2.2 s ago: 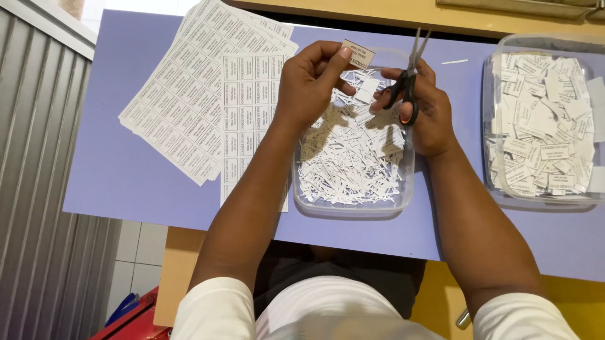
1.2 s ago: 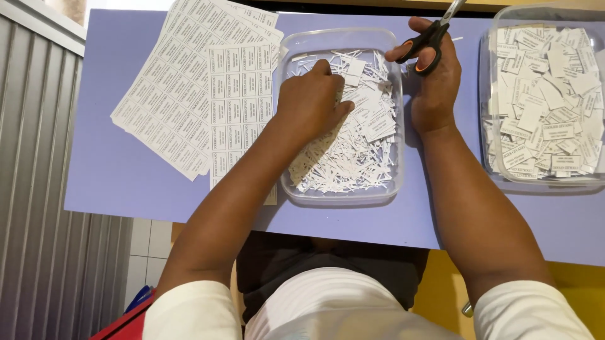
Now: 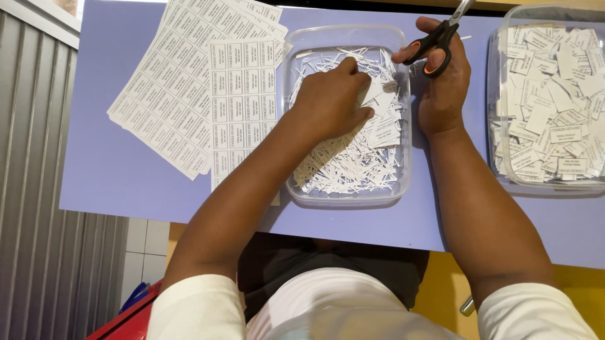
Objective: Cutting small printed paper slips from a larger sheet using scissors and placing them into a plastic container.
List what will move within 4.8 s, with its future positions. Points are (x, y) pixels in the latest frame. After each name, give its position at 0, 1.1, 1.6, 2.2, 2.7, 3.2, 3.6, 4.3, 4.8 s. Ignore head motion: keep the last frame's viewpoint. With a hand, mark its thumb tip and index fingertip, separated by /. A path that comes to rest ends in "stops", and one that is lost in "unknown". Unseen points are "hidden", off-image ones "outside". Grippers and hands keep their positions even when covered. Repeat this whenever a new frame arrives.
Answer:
black and orange scissors: (444, 32) (382, 72) (371, 83) (371, 84) (371, 83) (370, 81) (370, 80) (389, 86) (400, 122)
small printed paper slip: (372, 91) (354, 45) (335, 50) (337, 52) (334, 51) (334, 49) (335, 49) (362, 71) (372, 108)
left hand: (372, 114)/(360, 92) (356, 53)/(353, 44) (354, 53)/(352, 39) (355, 55)/(349, 44) (353, 54)/(349, 43) (353, 53)/(349, 38) (354, 54)/(347, 37) (364, 72)/(359, 51) (374, 104)/(372, 77)
right hand: (437, 52)/(420, 26) (374, 106)/(363, 74) (364, 117)/(358, 113) (365, 117)/(358, 111) (363, 116)/(356, 110) (362, 113)/(352, 101) (361, 113)/(350, 83) (375, 114)/(373, 86) (378, 152)/(377, 117)

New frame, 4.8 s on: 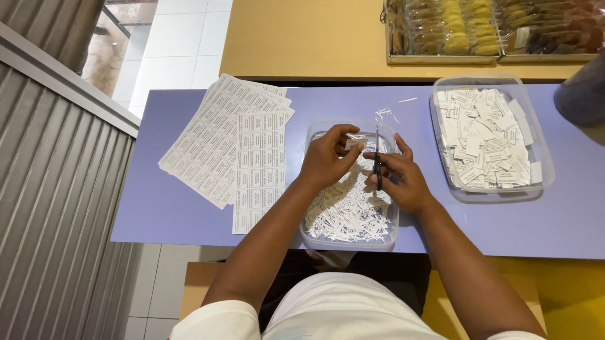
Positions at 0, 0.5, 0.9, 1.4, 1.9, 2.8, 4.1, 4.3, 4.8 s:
black and orange scissors: (377, 158) (382, 166) (376, 177) (383, 221) (398, 239) (359, 223) (364, 225) stops
small printed paper slip: (355, 144) (361, 155) (346, 179) (332, 202) (322, 207) (348, 190) (352, 197) (355, 203) (355, 207)
left hand: (359, 147)/(355, 131) (364, 158)/(348, 155) (346, 181)/(336, 175) (333, 208)/(315, 197) (319, 208)/(316, 193) (346, 191)/(329, 177) (350, 197)/(336, 178) (354, 203)/(338, 183) (354, 205)/(339, 185)
right hand: (364, 177)/(362, 156) (370, 185)/(367, 164) (367, 197)/(366, 170) (363, 245)/(371, 209) (383, 264)/(389, 247) (354, 246)/(344, 222) (362, 253)/(351, 232) (363, 255)/(355, 233) (362, 252)/(359, 245)

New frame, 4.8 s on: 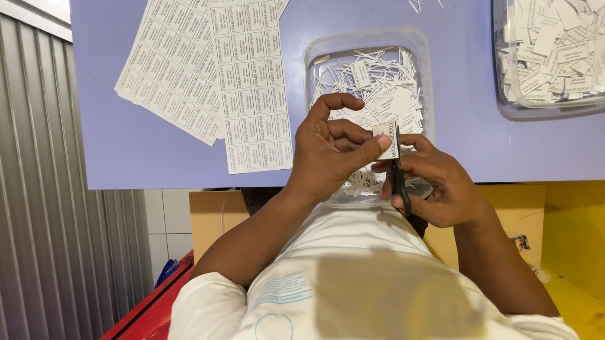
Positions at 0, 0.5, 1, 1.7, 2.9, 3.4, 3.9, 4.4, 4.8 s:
black and orange scissors: (398, 165) (401, 167) (397, 161) (398, 169) (397, 168) (409, 155) (416, 147) (422, 148) (424, 147)
small printed paper slip: (386, 141) (389, 148) (384, 139) (377, 139) (377, 140) (379, 135) (370, 129) (381, 120) (375, 110)
left hand: (385, 140)/(361, 110) (388, 147)/(366, 117) (378, 134)/(367, 125) (379, 133)/(371, 124) (383, 136)/(374, 126) (381, 130)/(380, 109) (379, 132)/(378, 115) (376, 121)/(376, 111) (373, 114)/(372, 104)
right hand: (394, 198)/(387, 186) (395, 200)/(390, 186) (388, 196)/(383, 171) (399, 213)/(380, 175) (391, 207)/(379, 178) (396, 194)/(388, 163) (397, 183)/(389, 151) (400, 182)/(395, 150) (402, 180)/(396, 148)

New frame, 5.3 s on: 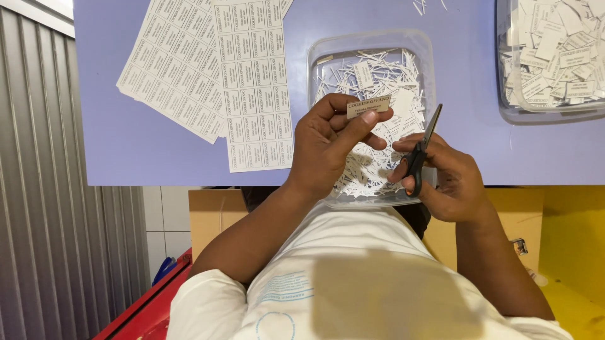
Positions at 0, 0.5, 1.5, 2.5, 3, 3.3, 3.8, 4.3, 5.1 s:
black and orange scissors: (423, 148) (421, 151) (478, 147) (600, 76) (586, 90) (497, 121) (420, 145) (404, 158) (413, 169)
small printed paper slip: (369, 108) (377, 109) (391, 135) (551, 75) stops
small printed paper slip: (364, 75) (364, 75) (364, 75) (364, 75) (365, 71) (366, 72) (388, 105) (391, 115) (408, 132)
left hand: (372, 116)/(366, 111) (379, 122)/(368, 137) (394, 149)/(365, 159) (362, 105)/(364, 90) (365, 81)/(352, 64) (360, 81)/(358, 64) (389, 97)/(394, 84) (395, 115)/(382, 84) (409, 129)/(393, 97)
right hand: (400, 182)/(397, 150) (398, 185)/(395, 155) (427, 169)/(436, 136) (604, 65)/(592, 62) (559, 88)/(584, 73) (455, 133)/(476, 113) (404, 175)/(401, 139) (401, 197)/(382, 157) (408, 207)/(391, 169)

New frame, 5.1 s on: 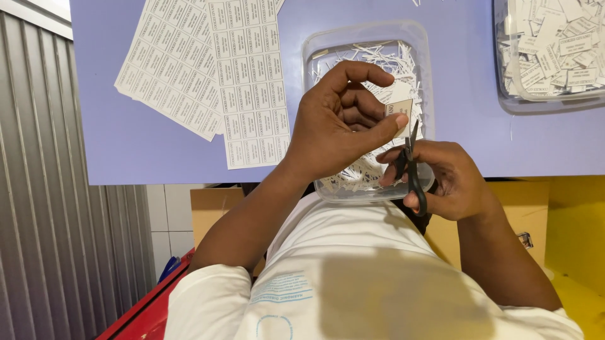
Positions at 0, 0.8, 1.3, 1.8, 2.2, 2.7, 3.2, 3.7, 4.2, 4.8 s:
small printed paper slip: (399, 120) (399, 120) (395, 116) (391, 110) (393, 113) (395, 120) (394, 121) (395, 121) (398, 123) (401, 129)
right hand: (405, 199)/(388, 161) (403, 200)/(384, 166) (394, 188)/(382, 163) (407, 193)/(385, 157) (403, 198)/(382, 161) (403, 201)/(382, 166) (398, 202)/(380, 171) (396, 197)/(382, 169) (397, 194)/(384, 166) (398, 193)/(397, 182)

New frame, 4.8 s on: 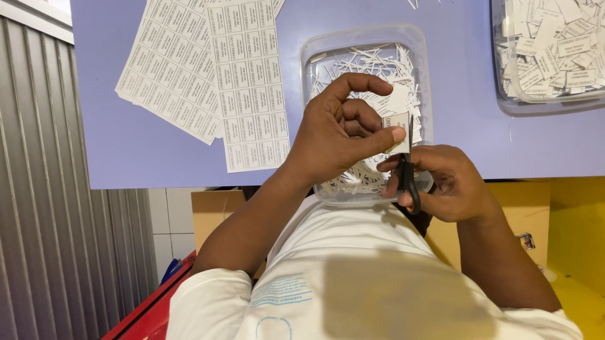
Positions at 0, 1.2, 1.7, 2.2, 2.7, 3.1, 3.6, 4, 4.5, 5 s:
black and orange scissors: (408, 161) (407, 143) (404, 144) (423, 130) (407, 158) (407, 156) (409, 158) (407, 158) (404, 154) (411, 140)
small printed paper slip: (396, 133) (382, 105) (390, 112) (388, 111) (383, 120) (384, 125) (387, 128) (387, 129) (384, 123) (389, 100)
left hand: (401, 132)/(387, 96) (380, 101)/(370, 84) (387, 111)/(363, 107) (389, 117)/(386, 91) (388, 116)/(383, 108) (389, 127)/(381, 118) (393, 130)/(383, 119) (397, 133)/(388, 122) (389, 124)/(381, 105) (387, 108)/(380, 94)
right hand: (396, 196)/(395, 185) (398, 182)/(383, 146) (396, 182)/(382, 146) (404, 177)/(396, 136) (401, 206)/(384, 166) (402, 208)/(389, 172) (400, 207)/(389, 174) (397, 203)/(388, 173) (389, 193)/(384, 165) (395, 184)/(384, 144)

